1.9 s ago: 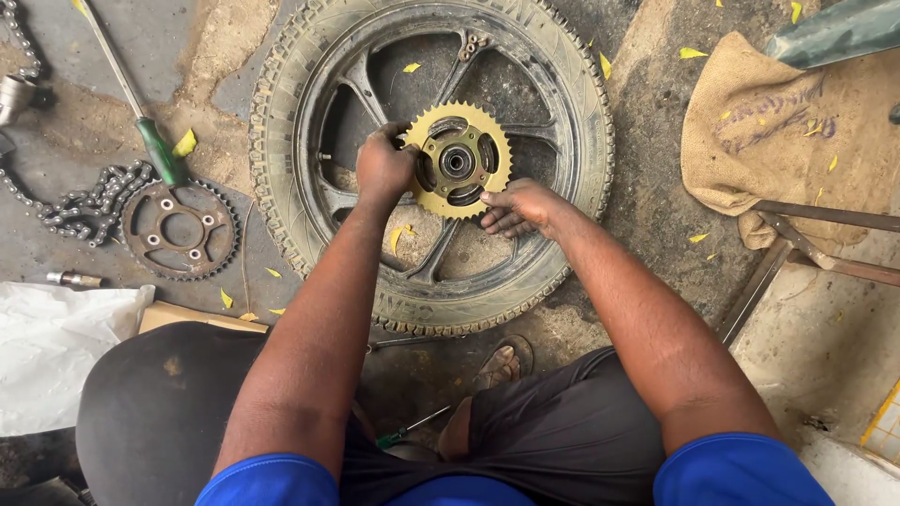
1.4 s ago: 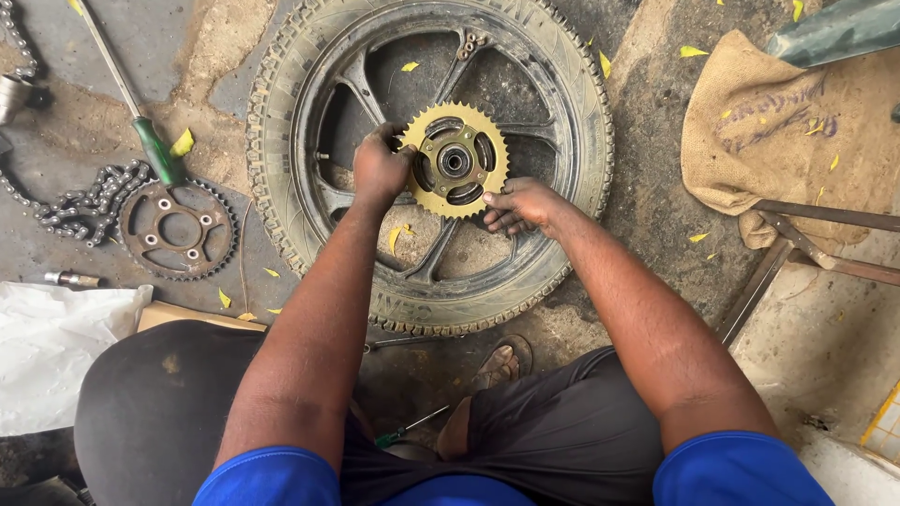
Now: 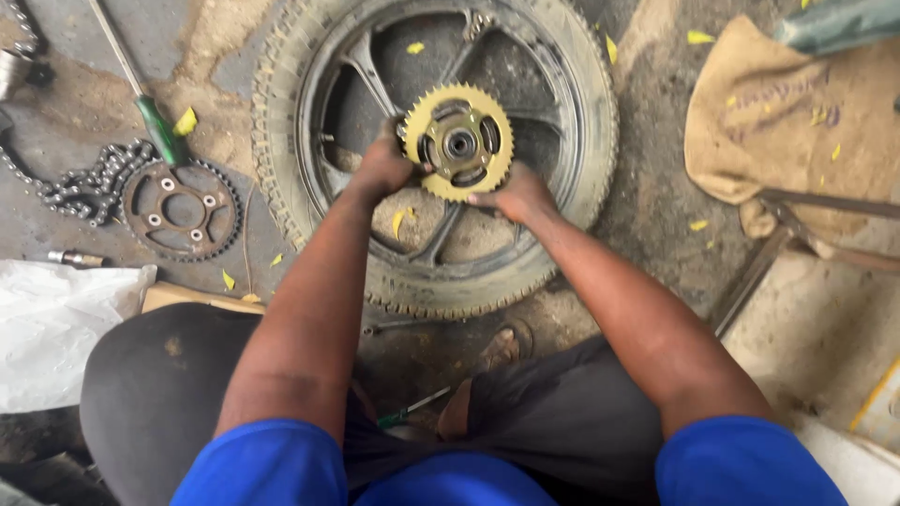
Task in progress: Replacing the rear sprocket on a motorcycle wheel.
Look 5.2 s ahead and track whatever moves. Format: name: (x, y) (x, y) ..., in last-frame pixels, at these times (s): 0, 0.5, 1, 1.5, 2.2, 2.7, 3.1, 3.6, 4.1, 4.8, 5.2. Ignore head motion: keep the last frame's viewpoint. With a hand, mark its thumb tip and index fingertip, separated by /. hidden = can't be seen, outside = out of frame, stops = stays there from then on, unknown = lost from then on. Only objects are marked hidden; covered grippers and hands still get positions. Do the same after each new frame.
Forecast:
left hand: (430, 167)/(404, 116) (438, 180)/(404, 136) (422, 172)/(400, 137) outside outside outside (225, 27)/outside (236, 22)/outside outside outside outside
right hand: (468, 200)/(483, 183) (462, 196)/(505, 172) (467, 180)/(512, 126) (363, 164)/(373, 103) (306, 198)/(308, 121) (295, 186)/(297, 100) (329, 169)/(349, 89) (367, 142)/(390, 81) (512, 75)/(567, 55) (357, 123)/(390, 49) (335, 161)/(359, 83)

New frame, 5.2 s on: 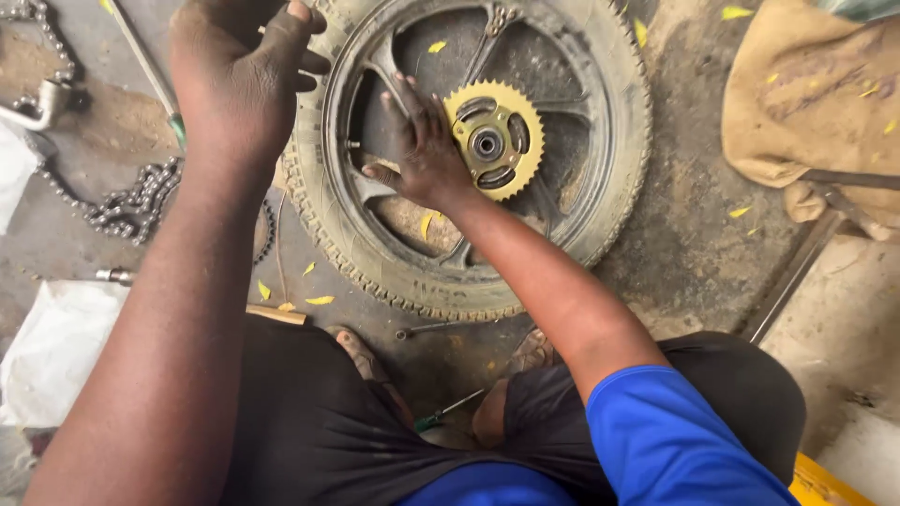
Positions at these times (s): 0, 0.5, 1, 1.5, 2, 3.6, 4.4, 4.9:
gold sprocket with hub carrier: (487, 142) (487, 142) (487, 142) (481, 150) (514, 157) hidden outside outside
left hand: (302, 9)/outside (314, 14)/(311, 7) (357, 28)/(352, 15) (373, 31)/(352, 16) (377, 32)/(359, 9) unknown
right hand: (365, 172)/(390, 97) (572, 45)/(620, 39) (475, 123)/(498, 95) (460, 162)/(516, 111) (532, 131)/(538, 122) (374, 321)/(371, 302) (155, 178)/(160, 157) (240, 222)/(214, 201)

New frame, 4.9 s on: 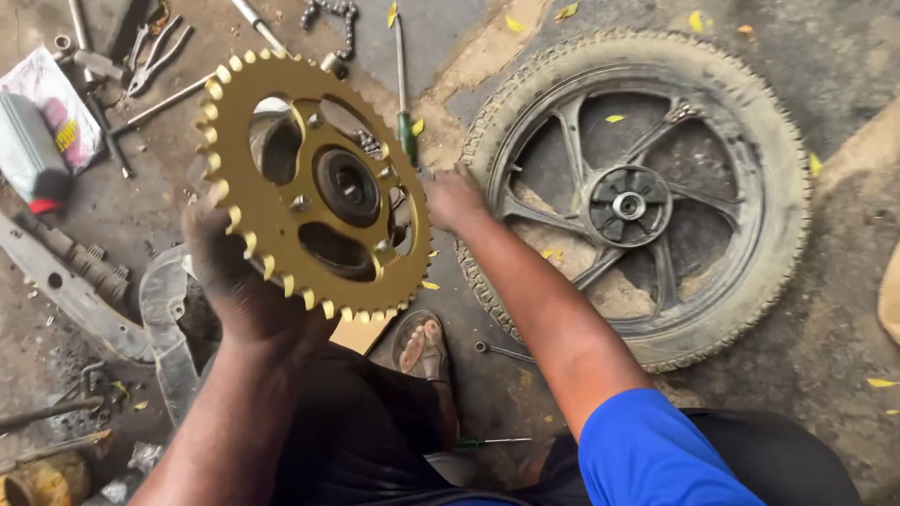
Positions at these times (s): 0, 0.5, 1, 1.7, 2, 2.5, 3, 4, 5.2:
gold sprocket with hub carrier: (326, 187) (305, 252) (478, 271) outside (716, 462) (742, 442) (707, 373) (696, 367) (710, 374)
long green-handled screwdriver: (402, 96) (408, 117) (734, 10) hidden outside outside outside outside outside
left hand: (213, 200)/(280, 163) (211, 274)/(258, 258) (371, 302)/(471, 237) outside/(798, 410) (678, 492)/(736, 403) (683, 460)/(740, 390) (646, 396)/(717, 318) (629, 353)/(724, 328) (622, 368)/(727, 325)
right hand: (430, 202)/(418, 179) (409, 165)/(414, 157) (643, 121)/(633, 93) unknown

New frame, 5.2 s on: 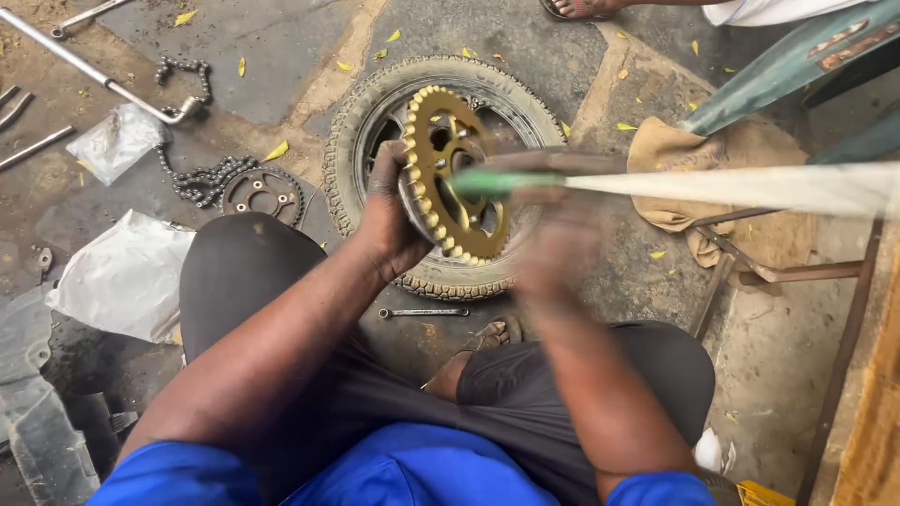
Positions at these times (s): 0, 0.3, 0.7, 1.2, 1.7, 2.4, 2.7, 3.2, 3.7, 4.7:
gold sprocket with hub carrier: (453, 176) (440, 175) (434, 163) (441, 165) (445, 158) (431, 160) (430, 140) (449, 163) (462, 169) (444, 166)
long green-handled screwdriver: (654, 186) (721, 176) (703, 157) (713, 172) (716, 202) (647, 174) (649, 196) (734, 166) (693, 150) (715, 138)
left hand: (386, 145)/(453, 150) (382, 139)/(448, 144) (359, 127)/(433, 127) (371, 128)/(440, 127) (374, 127)/(441, 124) (364, 126)/(427, 115) (354, 125)/(424, 113) (386, 134)/(447, 133) (408, 137)/(464, 143) (377, 126)/(455, 134)
right hand: (550, 181)/(569, 157) (656, 177)/(657, 148) (638, 160)/(641, 138) (628, 158)/(634, 130) (631, 189)/(655, 161) (562, 182)/(572, 159) (579, 198)/(594, 172) (702, 166)/(716, 142) (617, 152)/(635, 136) (645, 138)/(650, 119)

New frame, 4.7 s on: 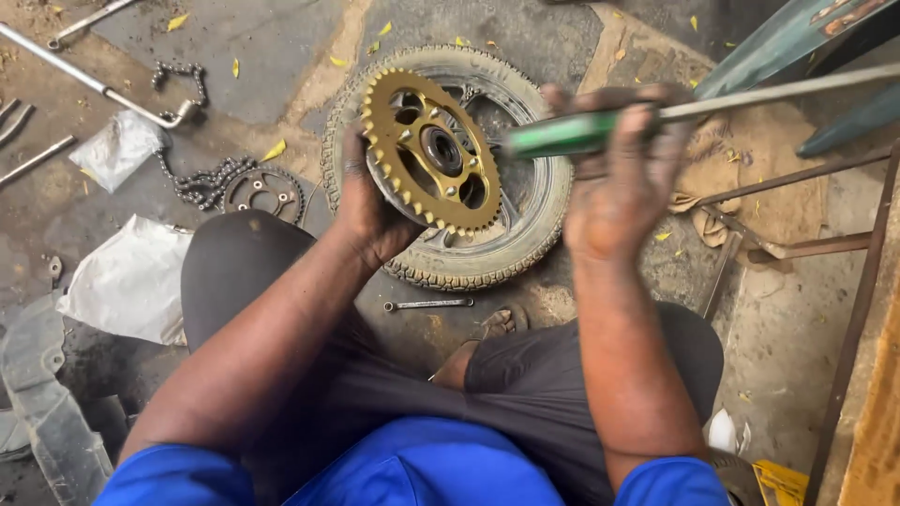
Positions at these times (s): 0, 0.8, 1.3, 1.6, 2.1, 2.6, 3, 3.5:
gold sprocket with hub carrier: (432, 150) (423, 145) (393, 136) (394, 132) (392, 127) (429, 155) (476, 130) (485, 164)
long green-handled screwdriver: (703, 107) (661, 108) (667, 105) (555, 123) (414, 322) (423, 309) stops
left hand: (359, 112)/(442, 116) (322, 121)/(424, 115) (313, 115)/(391, 130) (318, 115)/(390, 121) (317, 111)/(384, 105) (380, 135)/(413, 131) (448, 64)/(453, 91) (439, 45)/(412, 38)
right hand: (635, 112)/(641, 91) (559, 126)/(573, 107) (608, 108)/(613, 100) (504, 160)/(509, 153) (439, 323)/(428, 307) (435, 202)/(446, 132) (467, 168)/(480, 114) (469, 179)/(501, 155)

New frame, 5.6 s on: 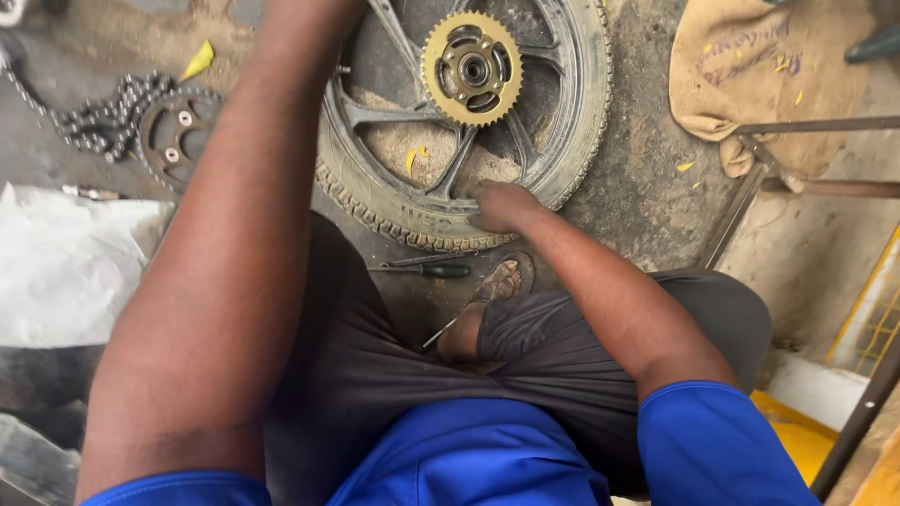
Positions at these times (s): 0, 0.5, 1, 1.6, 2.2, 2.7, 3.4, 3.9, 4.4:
right hand: (471, 222)/(467, 192) (495, 16)/(500, 10) outside outside outside outside outside (458, 49)/(459, 34) (465, 80)/(460, 74)

